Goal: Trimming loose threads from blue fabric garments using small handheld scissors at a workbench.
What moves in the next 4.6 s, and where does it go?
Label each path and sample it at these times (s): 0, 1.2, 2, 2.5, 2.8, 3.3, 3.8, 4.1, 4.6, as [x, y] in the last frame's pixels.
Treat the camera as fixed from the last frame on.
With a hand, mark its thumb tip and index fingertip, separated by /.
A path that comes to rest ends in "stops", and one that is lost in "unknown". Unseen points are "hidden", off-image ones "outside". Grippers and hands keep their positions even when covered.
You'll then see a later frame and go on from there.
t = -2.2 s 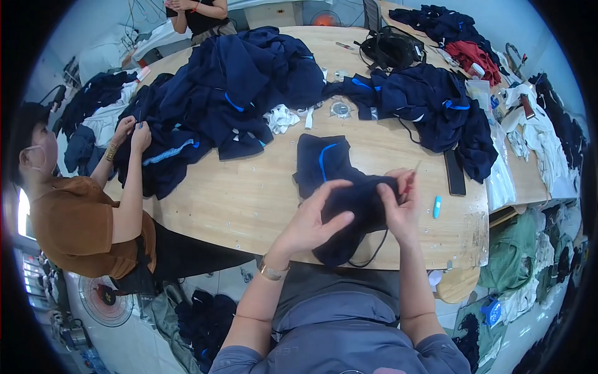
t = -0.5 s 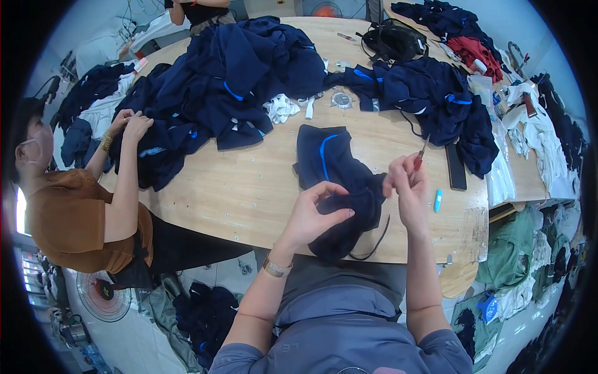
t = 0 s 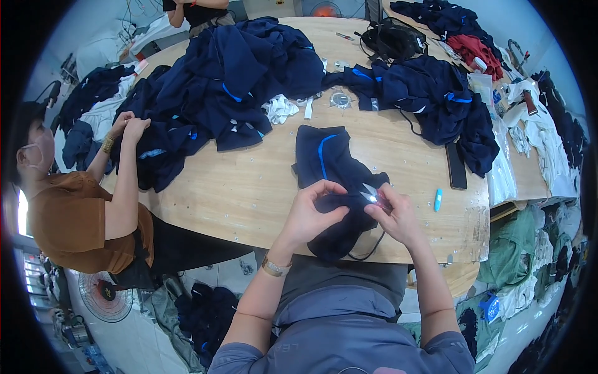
navy shorts with blue stripe and drawstring: [340, 190] [339, 190] [335, 191] [336, 192] [334, 188] [330, 184] [328, 182] [330, 184] [330, 187]
red-handled thread snips: [377, 198] [370, 181] [410, 201] [401, 218] [392, 217] [348, 195] [354, 194] [394, 174] [368, 190]
left hand: [346, 211]/[343, 195] [357, 213]/[347, 190] [294, 165]/[299, 160] [345, 212]/[343, 198] [331, 194]/[335, 186] [321, 194]/[318, 190] [330, 199]/[315, 195] [333, 200]/[323, 198] [328, 202]/[332, 204]
right hand: [364, 207]/[380, 205] [353, 204]/[365, 186] [397, 189]/[407, 198] [391, 208]/[399, 210] [377, 218]/[386, 214] [340, 198]/[343, 187] [337, 199]/[347, 187] [359, 180]/[378, 183] [359, 196]/[375, 198]

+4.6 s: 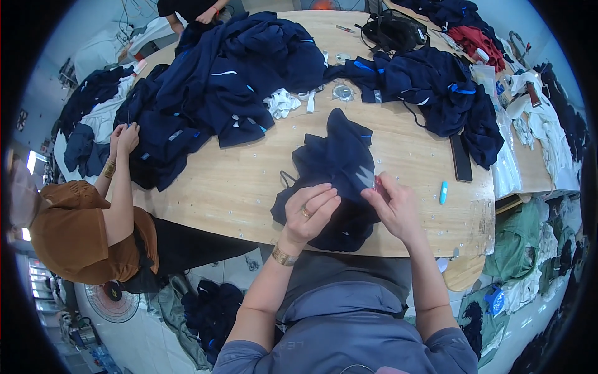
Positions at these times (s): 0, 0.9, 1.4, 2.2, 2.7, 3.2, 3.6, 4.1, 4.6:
red-handled thread snips: [373, 184] [372, 188] [373, 199] [388, 186] [394, 193] [396, 189] [405, 180] [371, 173] [386, 176]
left hand: [332, 197]/[336, 199] [330, 209]/[337, 205] [337, 209]/[341, 212] [344, 203]/[343, 194] [308, 200]/[297, 192] [287, 179]/[282, 183] [296, 187]/[293, 180] [300, 187]/[299, 184] [332, 192]/[323, 180]
right hand: [364, 190]/[380, 192] [359, 201]/[382, 200] [365, 201]/[372, 194] [377, 192]/[386, 189] [384, 194]/[391, 192] [386, 190]/[395, 186] [393, 187]/[403, 185] [358, 186]/[364, 173] [373, 184]/[382, 178]

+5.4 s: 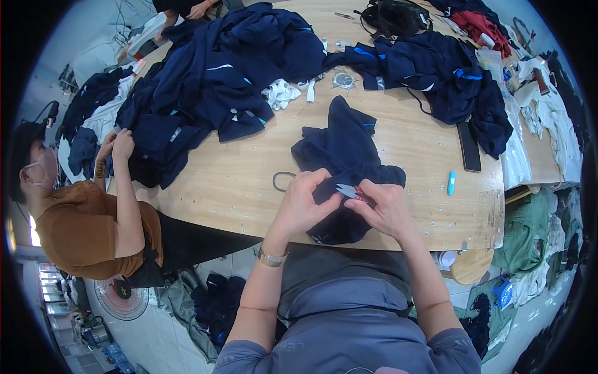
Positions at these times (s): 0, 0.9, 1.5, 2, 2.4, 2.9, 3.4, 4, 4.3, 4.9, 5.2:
red-handled thread snips: [356, 194] [352, 179] [415, 172] [341, 212] [385, 177] [390, 175] [371, 198] [362, 212] [385, 209] [400, 224] [374, 188]
left hand: [340, 197]/[330, 186] [339, 203]/[330, 186] [311, 196]/[310, 194] [332, 224]/[321, 203] [335, 196]/[322, 197] [339, 196]/[329, 182] [342, 195]/[340, 173] [346, 197]/[341, 173] [346, 198]/[343, 174] [338, 197]/[338, 170] [340, 200]/[344, 179]
right hand: [345, 205]/[366, 200] [339, 187]/[357, 184] [402, 168]/[409, 176] [330, 225]/[341, 206] [362, 181]/[382, 191] [357, 173]/[373, 183] [343, 190]/[363, 197] [345, 193]/[361, 200] [350, 193]/[368, 204] [360, 236]/[396, 226] [363, 201]/[383, 191]

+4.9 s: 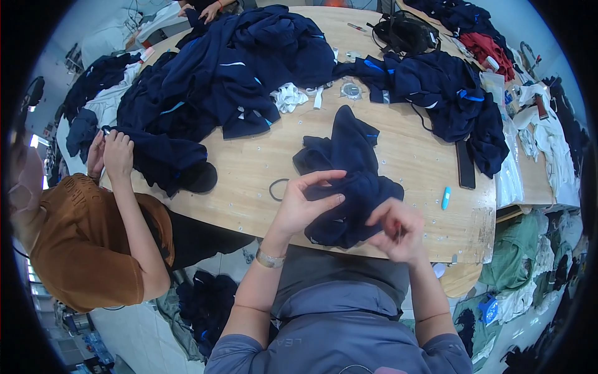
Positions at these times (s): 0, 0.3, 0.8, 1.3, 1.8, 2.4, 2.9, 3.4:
red-handled thread snips: [399, 231] [376, 195] [367, 199] [368, 201] [363, 202] [382, 195] [387, 194] [381, 181]
left hand: [341, 202]/[343, 176] [343, 205]/[348, 185] [346, 210]/[351, 193] [347, 209]/[351, 193] [347, 211]/[351, 195] [360, 210]/[347, 179] [345, 197]/[338, 185] [351, 199]/[345, 192]
right hand: [361, 240]/[395, 232] [365, 207]/[384, 199] [359, 209]/[379, 199] [360, 212]/[379, 200] [356, 212]/[377, 201] [355, 193]/[359, 186] [363, 192]/[367, 174] [366, 183]/[364, 185]

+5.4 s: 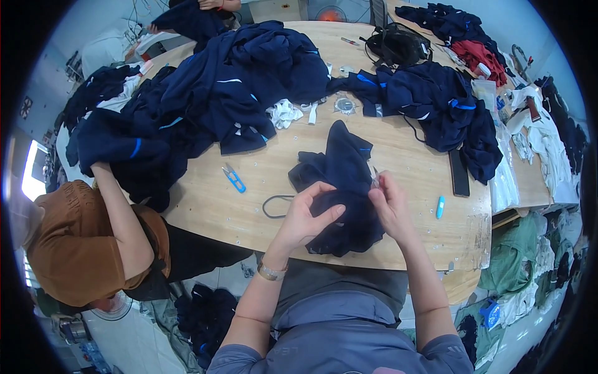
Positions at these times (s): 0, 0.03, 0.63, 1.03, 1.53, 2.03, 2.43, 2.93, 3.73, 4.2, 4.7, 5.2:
navy shorts with blue stripe and drawstring: [340, 189] [340, 189] [339, 194] [341, 196] [339, 198] [335, 200] [332, 175] [315, 184] [315, 175] [300, 191] [337, 194] [372, 148]
red-handled thread snips: [377, 181] [377, 182] [378, 170] [380, 167] [346, 190] [418, 199] [430, 195] [388, 198] [368, 168] [346, 194] [420, 125] [491, 65]
left hand: [343, 210]/[338, 197] [343, 209]/[338, 194] [310, 188]/[320, 185] [317, 212]/[313, 207] [304, 210]/[305, 200] [283, 198]/[292, 197] [241, 195]/[240, 181] [296, 240]/[282, 206] [292, 178]/[291, 179] [314, 212]/[306, 206] [346, 227]/[343, 186] [293, 109]/[284, 95]
right hand: [355, 199]/[370, 193] [356, 196]/[370, 190] [357, 179]/[369, 176] [356, 173]/[368, 175] [326, 198]/[338, 194] [403, 194]/[413, 199] [409, 190]/[418, 190] [368, 211]/[379, 205] [344, 187]/[362, 182] [332, 211]/[345, 201] [406, 132]/[416, 112] [458, 83]/[463, 69]

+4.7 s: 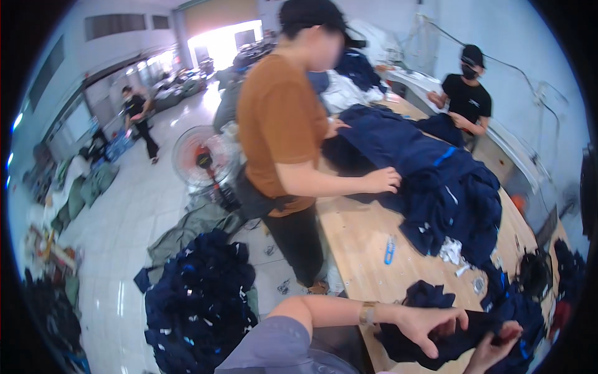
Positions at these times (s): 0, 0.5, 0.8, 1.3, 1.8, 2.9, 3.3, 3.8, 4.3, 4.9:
navy shorts with blue stripe and drawstring: [439, 329] [479, 324] [457, 263] [483, 254] [464, 306] [411, 327] [407, 328] [425, 332] stops
red-handled thread snips: [505, 335] hidden [531, 328] hidden hidden outside [418, 350] [446, 349] [419, 348] [418, 346]
left hand: [437, 349]/[458, 328] [492, 272]/[497, 263] [443, 170]/[448, 160] [462, 145]/[468, 141] [429, 200]/[444, 201] outside [401, 307]/[405, 300] [436, 323]/[428, 322] [443, 315]/[431, 317] [442, 315]/[430, 315]
right hand: [495, 332]/[510, 326] [539, 327]/[548, 321] [517, 329]/[530, 326] [556, 282]/[565, 274] [530, 332]/[530, 321] [443, 361]/[439, 370] [409, 344]/[415, 351] [430, 340]/[432, 351] [413, 346]/[413, 357] [412, 344]/[414, 357]

